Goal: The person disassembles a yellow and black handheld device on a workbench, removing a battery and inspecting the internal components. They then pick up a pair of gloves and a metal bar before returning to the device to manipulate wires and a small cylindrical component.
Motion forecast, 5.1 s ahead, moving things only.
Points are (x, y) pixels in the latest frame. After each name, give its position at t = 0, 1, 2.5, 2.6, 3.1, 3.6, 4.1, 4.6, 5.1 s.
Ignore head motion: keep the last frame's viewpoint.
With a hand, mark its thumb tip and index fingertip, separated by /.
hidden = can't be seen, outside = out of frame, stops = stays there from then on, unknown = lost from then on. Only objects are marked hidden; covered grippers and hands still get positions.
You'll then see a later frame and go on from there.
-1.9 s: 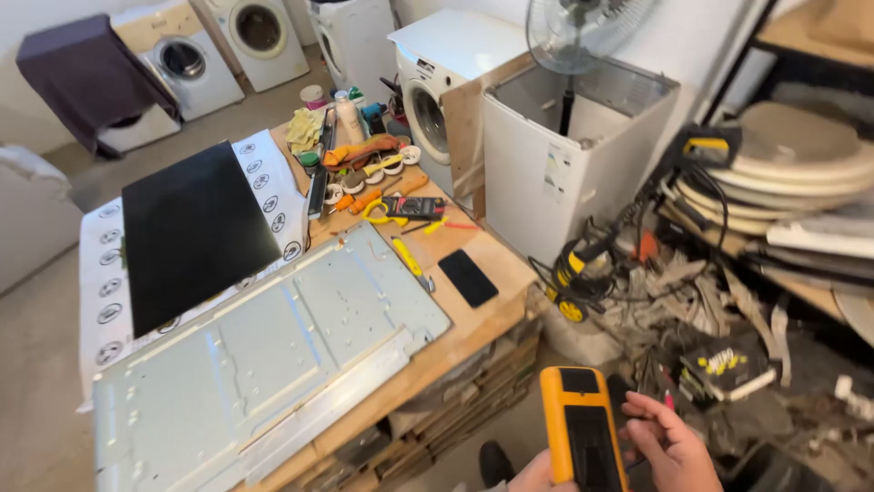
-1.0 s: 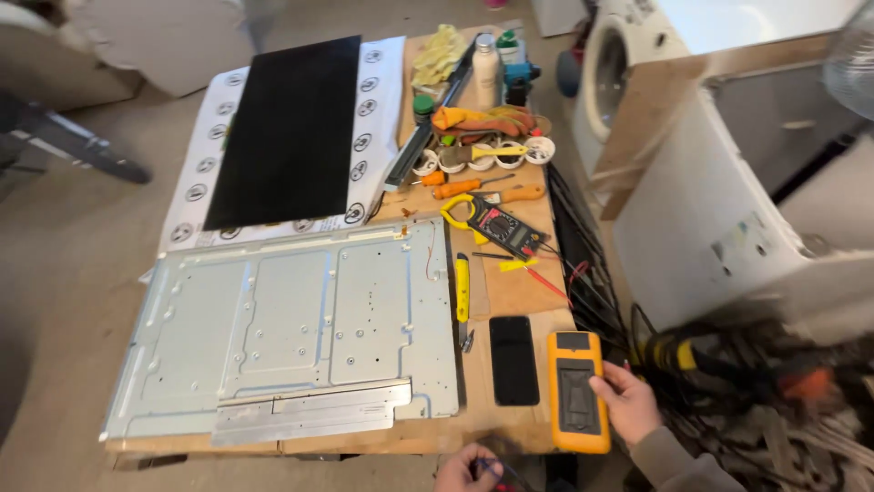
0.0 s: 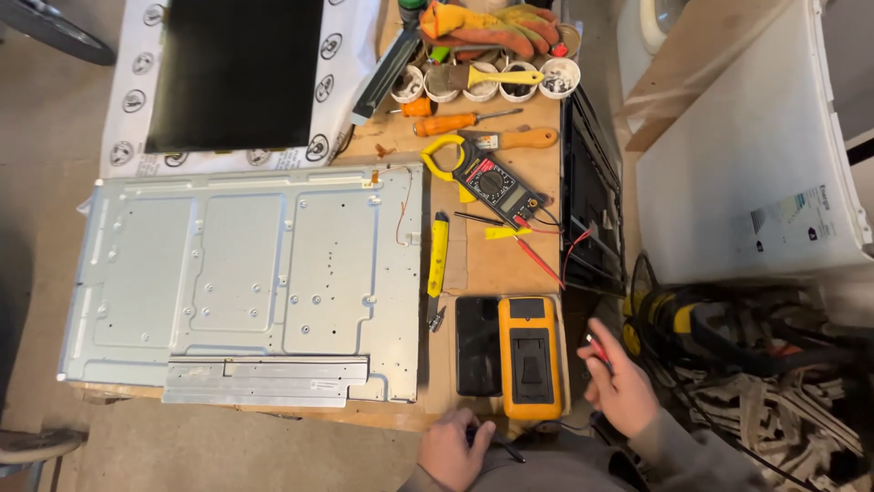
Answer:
blue wire with alligator clips: (492, 439) (479, 440) (541, 283) (524, 276) (478, 263) (461, 276) stops
small metal screwdriver bit: (437, 320) (437, 320) (437, 320) (437, 320) (437, 320) hidden hidden hidden (538, 375)
left hand: (491, 426)/(474, 430) (498, 439)/(481, 423) (491, 450)/(495, 443) (476, 436)/(482, 430) (487, 332)/(489, 314) (483, 325)/(475, 312) (452, 363)/(451, 353) (480, 367)/(468, 344) (536, 384)/(532, 372)
right hand: (591, 364)/(588, 330) (564, 366)/(564, 355) (576, 258)/(564, 247) (569, 243)/(564, 233) (503, 257)/(508, 248) (533, 299)/(533, 283) (549, 345)/(547, 313) (573, 346)/(574, 319) (547, 386)/(543, 366)

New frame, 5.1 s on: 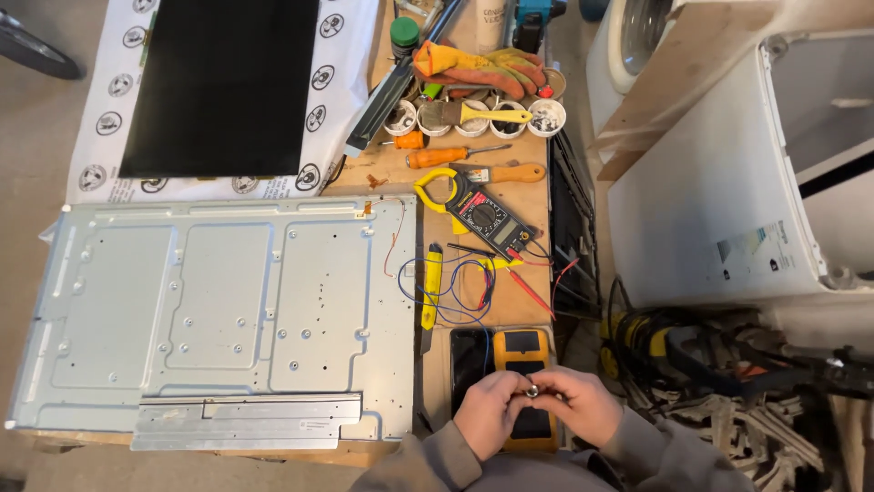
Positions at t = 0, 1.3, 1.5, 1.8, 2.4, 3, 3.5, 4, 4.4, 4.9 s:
small metal screwdriver bit: (531, 391) (552, 370) (550, 371) (549, 371) (539, 369) (533, 371) hidden hidden hidden hidden
left hand: (529, 400)/(525, 388) (530, 374)/(515, 331) (530, 372)/(515, 331) (529, 370)/(517, 332) (530, 372)/(518, 333) (528, 372)/(519, 337) (528, 370)/(525, 341) (530, 373)/(526, 356) stops
right hand: (537, 402)/(532, 382) (550, 380)/(555, 359) (548, 379)/(553, 359) (546, 378)/(549, 356) (540, 377)/(540, 352) (532, 374)/(533, 357) (536, 382)/(533, 361) (528, 375)/(524, 354) stops

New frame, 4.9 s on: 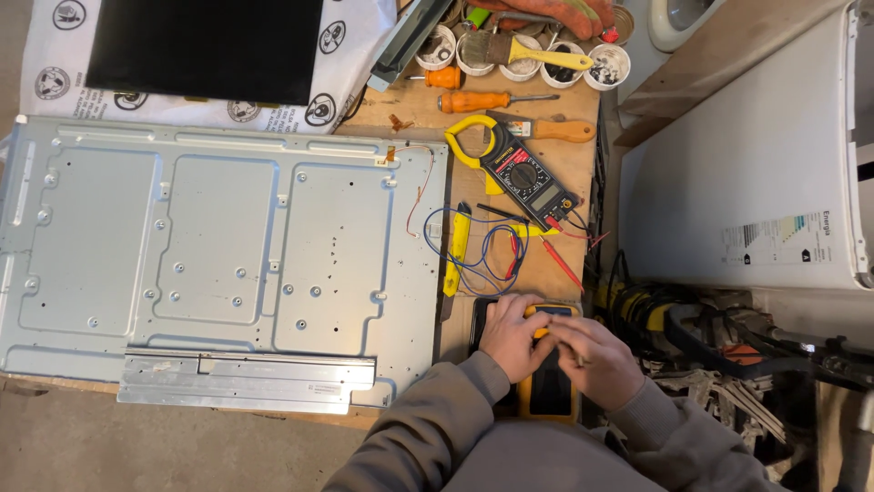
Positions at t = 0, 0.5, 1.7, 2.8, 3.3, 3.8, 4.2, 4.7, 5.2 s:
small metal screwdriver bit: hidden (564, 336) (562, 334) (562, 327) (573, 322) (598, 327) (599, 333) (579, 322) (571, 323)
left hand: (554, 340)/(550, 322) (554, 342)/(554, 322) (547, 340)/(548, 324) (554, 342)/(549, 321) (553, 338)/(552, 326) (553, 328)/(552, 316) (550, 328)/(546, 312) (541, 324)/(547, 311) (540, 324)/(543, 315)
right hand: (558, 346)/(551, 329) (558, 348)/(561, 320) (551, 347)/(558, 316) (563, 338)/(561, 311) (572, 332)/(567, 306) (596, 335)/(595, 311) (595, 341)/(597, 319) (573, 329)/(576, 308) (568, 330)/(566, 309)

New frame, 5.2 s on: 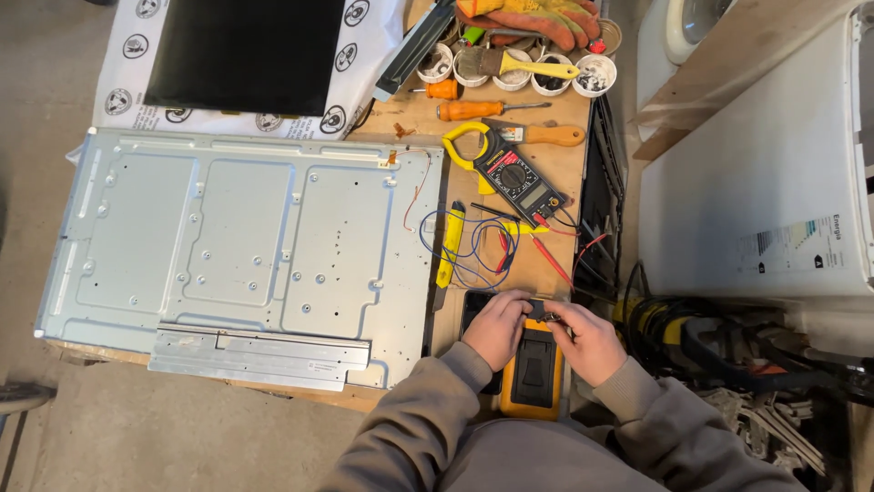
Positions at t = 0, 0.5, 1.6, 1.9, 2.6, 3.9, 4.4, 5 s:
small metal screwdriver bit: (552, 317) (553, 316) (573, 353) (557, 372) (549, 266) (539, 271) stops
left hand: (522, 318)/(525, 309) (532, 329)/(535, 313) (464, 344)/(461, 340) (467, 338)/(466, 332) (458, 410)/(456, 400) (443, 437)/(438, 430) (450, 436)/(443, 438) (501, 406)/(491, 398)
right hand: (549, 325)/(548, 304) (553, 324)/(553, 303) (572, 361)/(574, 345) (561, 383)/(569, 378) (550, 272)/(545, 258) (565, 300)/(570, 287) (573, 327)/(576, 307) (535, 317)/(537, 290)

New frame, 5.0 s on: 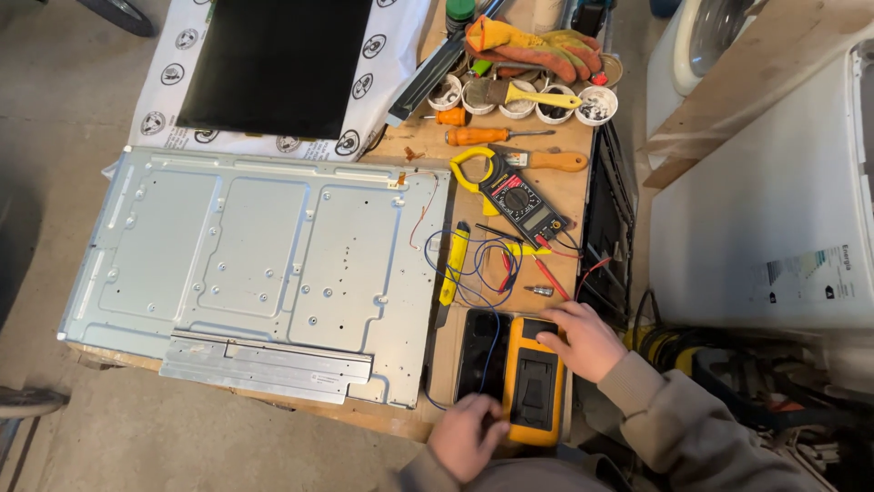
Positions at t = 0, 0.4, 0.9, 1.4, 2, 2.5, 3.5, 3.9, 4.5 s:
yellow and black handheld meter: (535, 380) (539, 385) (541, 387) (548, 393) (575, 431) (553, 447) (556, 480) outside outside
left hand: (504, 425)/(495, 417) (538, 348)/(529, 311) (538, 342)/(538, 319) (545, 342)/(550, 326) (571, 388)/(555, 340) (542, 409)/(521, 371) (523, 448)/(518, 397) (507, 477)/(493, 432) outside
right hand: (541, 337)/(544, 311) (544, 342)/(545, 323) (544, 343)/(546, 326) (573, 348)/(554, 344) (598, 393)/(588, 353) (569, 411)/(552, 380) (575, 431)/(546, 389) (547, 459)/(524, 418) outside/(432, 468)

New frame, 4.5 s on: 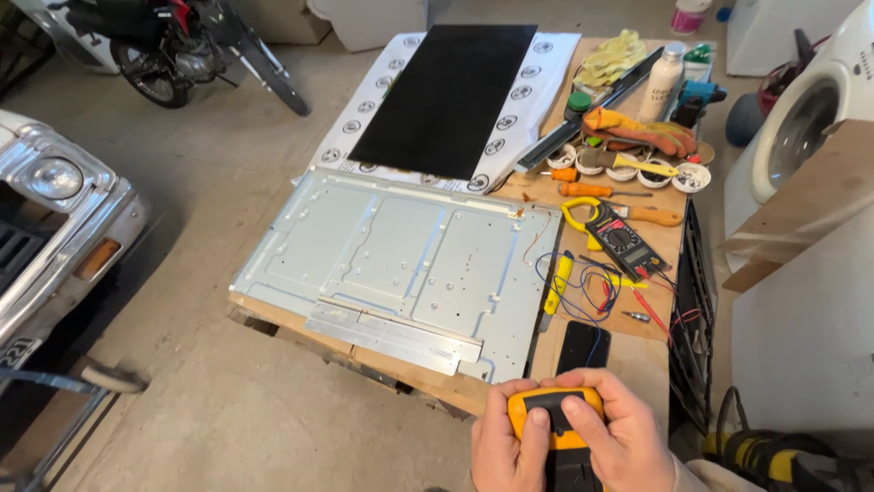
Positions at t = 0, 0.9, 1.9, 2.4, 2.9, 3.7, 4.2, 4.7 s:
yellow and black handheld meter: (563, 454) (569, 474) (582, 423) (599, 416) (599, 418) (609, 404) (591, 413) (589, 413)
left hand: (539, 408)/(529, 385) (576, 491)/(567, 419) (577, 404)/(549, 347) (585, 388)/(588, 362) (597, 421)/(570, 379) (603, 437)/(618, 350) (543, 399)/(595, 350) (545, 391)/(587, 370)
right hand: (574, 404)/(560, 384) (603, 473)/(589, 439) (636, 377)/(592, 361) (633, 374)/(596, 364) (665, 398)/(618, 384) (638, 423)/(604, 356) (626, 428)/(611, 353) (633, 430)/(610, 358)

